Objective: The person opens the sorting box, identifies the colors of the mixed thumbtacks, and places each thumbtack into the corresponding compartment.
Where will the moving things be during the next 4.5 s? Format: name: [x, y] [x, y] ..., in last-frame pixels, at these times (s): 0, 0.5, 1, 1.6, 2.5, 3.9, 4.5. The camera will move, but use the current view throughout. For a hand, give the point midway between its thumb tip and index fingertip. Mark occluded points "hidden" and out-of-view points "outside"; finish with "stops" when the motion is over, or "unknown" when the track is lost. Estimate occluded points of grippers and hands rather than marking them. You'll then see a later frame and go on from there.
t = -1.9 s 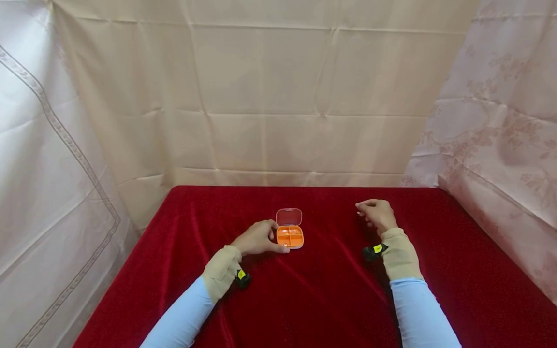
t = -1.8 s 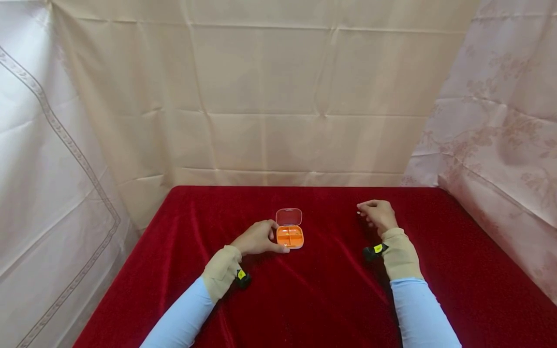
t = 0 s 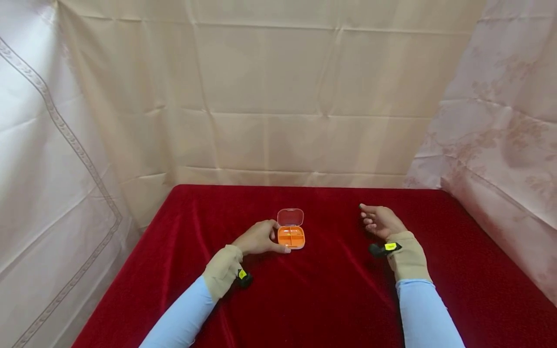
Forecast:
small green thumbtack: [361, 205] [365, 201] [362, 201] [362, 204] [353, 209] [342, 213] [339, 215]
right hand: [362, 207] [368, 202] [365, 203] [362, 206] [354, 211] [344, 215] [341, 216]

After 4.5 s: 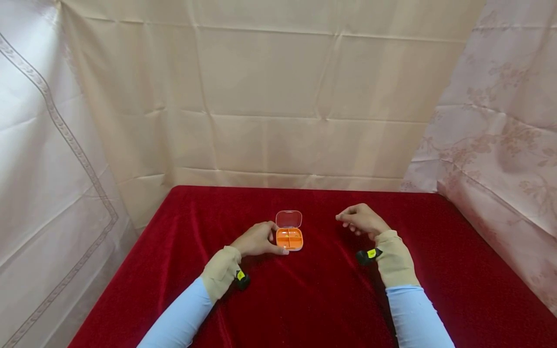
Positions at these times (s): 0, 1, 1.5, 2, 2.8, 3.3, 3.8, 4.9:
small green thumbtack: [337, 217] [332, 220] [329, 221] [326, 223] [321, 225] [317, 227] [313, 231] [303, 237]
right hand: [339, 218] [334, 220] [331, 222] [328, 224] [323, 226] [320, 228] [315, 232] [306, 237]

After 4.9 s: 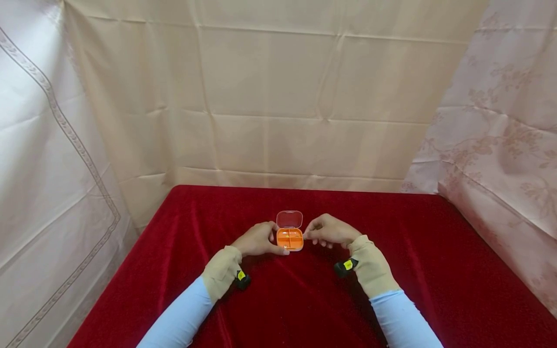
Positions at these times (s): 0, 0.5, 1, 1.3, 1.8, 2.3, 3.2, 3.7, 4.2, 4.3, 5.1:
small green thumbtack: [304, 237] [301, 239] [297, 240] [296, 241] [295, 242] [295, 245] stops
right hand: [306, 237] [303, 240] [300, 241] [300, 241] [299, 242] [299, 240] [302, 215] [302, 216] [302, 218] stops

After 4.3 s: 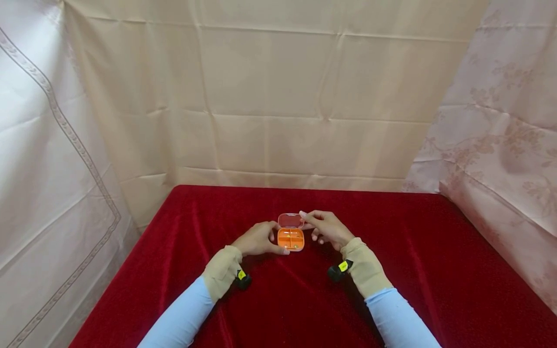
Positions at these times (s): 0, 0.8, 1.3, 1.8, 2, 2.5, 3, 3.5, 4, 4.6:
right hand: [302, 217] [300, 220] [301, 224] [300, 226] [301, 228] [300, 229] [300, 232] [300, 236] stops

